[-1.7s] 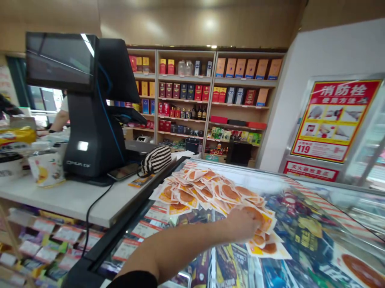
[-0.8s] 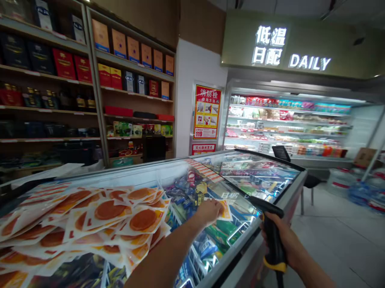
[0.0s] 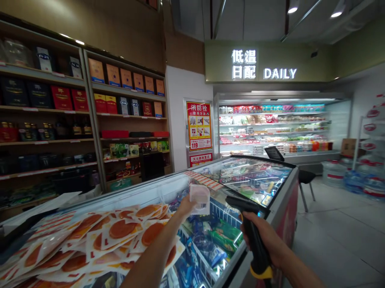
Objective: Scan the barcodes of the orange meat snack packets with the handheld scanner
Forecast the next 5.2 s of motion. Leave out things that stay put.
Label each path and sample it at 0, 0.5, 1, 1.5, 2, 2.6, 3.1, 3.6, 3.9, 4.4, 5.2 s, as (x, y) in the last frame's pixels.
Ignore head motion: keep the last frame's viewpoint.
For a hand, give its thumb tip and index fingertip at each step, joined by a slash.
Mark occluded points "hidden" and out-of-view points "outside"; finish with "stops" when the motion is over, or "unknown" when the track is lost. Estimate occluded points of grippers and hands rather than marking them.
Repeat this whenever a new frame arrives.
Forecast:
black and yellow handheld barcode scanner: (253, 234) (233, 236) (225, 231) (221, 237) (222, 244) (173, 216) (121, 231) (129, 241) (142, 245) (154, 243) (136, 243)
orange meat snack packet: (200, 198) (188, 193) (153, 197) (159, 235) (150, 236) (150, 236) (149, 236) (154, 226) (200, 200) (205, 202) (203, 207)
orange meat snack packet: (153, 234) (144, 248) (133, 268) outside outside stops
left hand: (196, 206)/(200, 197) (184, 200)/(188, 190) (149, 208)/(156, 195) (145, 251)/(160, 232) unknown
right hand: (243, 213)/(241, 220) (226, 217)/(223, 226) (219, 211)/(217, 219) (215, 217)/(214, 225) (217, 223)/(214, 229) (169, 203)/(170, 207) (148, 251)/(157, 221) (153, 242)/(148, 237) (202, 205)/(201, 203) (209, 206)/(210, 203) (209, 211)/(208, 210)

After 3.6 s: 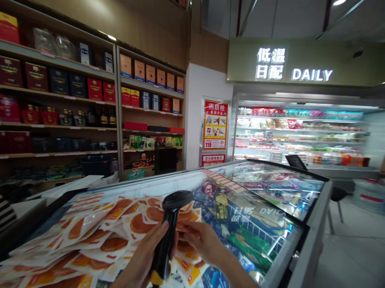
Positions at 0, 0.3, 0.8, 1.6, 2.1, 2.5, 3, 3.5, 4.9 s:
black and yellow handheld barcode scanner: (168, 230) (184, 238) (192, 238) (177, 234) (183, 242) (180, 241) (173, 225) (182, 210) (194, 226)
orange meat snack packet: (188, 219) (230, 200) (235, 203) (233, 208) (232, 212) (235, 209) (246, 208) (251, 217) (251, 217)
orange meat snack packet: hidden hidden hidden (191, 235) (191, 235) (191, 235) (191, 235) (189, 234) (235, 206)
left hand: (169, 224)/(175, 234) (186, 231)/(194, 240) (190, 233)/(201, 238) (180, 220)/(186, 237) (187, 228)/(195, 239) (184, 224)/(191, 238) (174, 211)/(181, 230) (187, 201)/(189, 208) (201, 219)/(203, 225)
right hand: (187, 236)/(180, 229) (232, 205)/(229, 204) (239, 208)/(239, 205) (238, 213)/(237, 212) (238, 214)/(237, 215) (241, 213)/(238, 211) (258, 213)/(252, 203) (185, 254)/(181, 234) (242, 209)/(242, 206)

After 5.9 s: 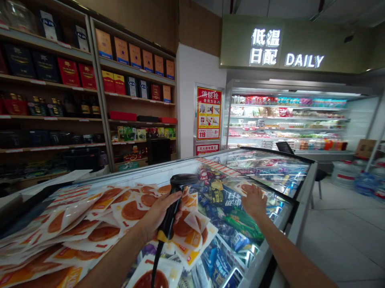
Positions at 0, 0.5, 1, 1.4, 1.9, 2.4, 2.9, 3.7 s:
black and yellow handheld barcode scanner: (174, 203) (171, 202) (177, 207) (180, 207) (188, 212) (183, 210) (172, 202) (155, 199)
orange meat snack packet: (183, 227) (193, 216) (214, 216) (226, 190) (231, 188) (241, 190) (249, 193) (249, 193)
left hand: (182, 193)/(183, 201) (179, 193)/(179, 205) (186, 197)/(186, 205) (188, 197)/(188, 205) (197, 204)/(196, 216) (192, 201)/(192, 207) (181, 193)/(180, 204) (160, 188)/(164, 199)
right hand: (245, 196)/(243, 186) (209, 215)/(199, 205) (220, 231)/(211, 208) (232, 191)/(229, 189) (237, 191)/(234, 189) (243, 194)/(234, 187) (207, 205)/(205, 198) (189, 243)/(190, 210)

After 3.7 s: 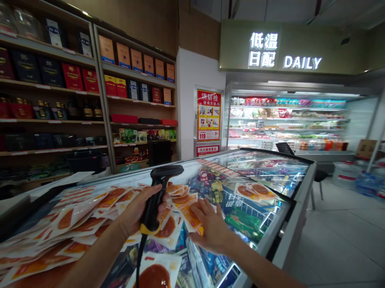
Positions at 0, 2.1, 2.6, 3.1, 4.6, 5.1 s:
black and yellow handheld barcode scanner: (157, 196) (191, 219) (175, 206) (166, 202) (181, 214) (171, 211)
orange meat snack packet: (192, 216) hidden (240, 179) (242, 188) hidden hidden
orange meat snack packet: hidden hidden (198, 191) (198, 191) (227, 178) (236, 175)
left hand: (162, 187)/(166, 197) (197, 211)/(196, 224) (182, 196)/(183, 210) (172, 193)/(172, 205) (187, 210)/(189, 219) (178, 202)/(177, 213)

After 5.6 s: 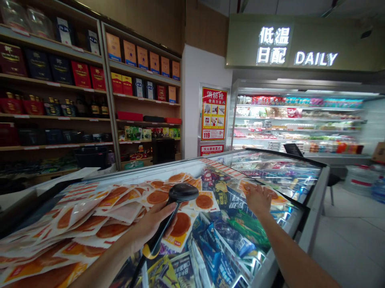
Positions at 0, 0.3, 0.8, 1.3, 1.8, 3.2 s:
black and yellow handheld barcode scanner: (168, 214) (168, 215) (167, 218) (176, 225) stops
orange meat snack packet: (205, 202) (205, 202) (209, 195) (225, 187) (226, 188) (227, 202)
left hand: (177, 203)/(176, 215) (176, 203)/(175, 217) (174, 205)/(174, 217) (184, 210)/(184, 225) (185, 211)/(190, 223) (183, 210)/(179, 225)
right hand: (247, 192)/(244, 186) (215, 201)/(214, 188) (214, 198)/(209, 197) (236, 185)/(232, 184) (237, 185)/(231, 185) (224, 204)/(227, 199)

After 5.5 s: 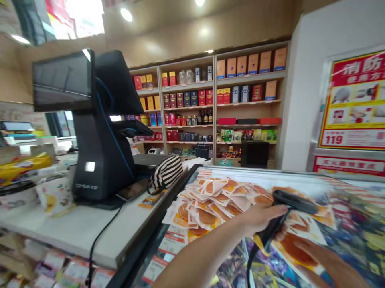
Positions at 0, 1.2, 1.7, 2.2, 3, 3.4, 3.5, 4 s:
black and yellow handheld barcode scanner: (278, 218) hidden hidden (293, 239) (295, 248) (292, 243) (294, 243) (301, 243)
orange meat snack packet: (298, 250) outside outside outside outside outside outside outside
right hand: (314, 274)/(304, 248) outside outside outside outside outside outside outside

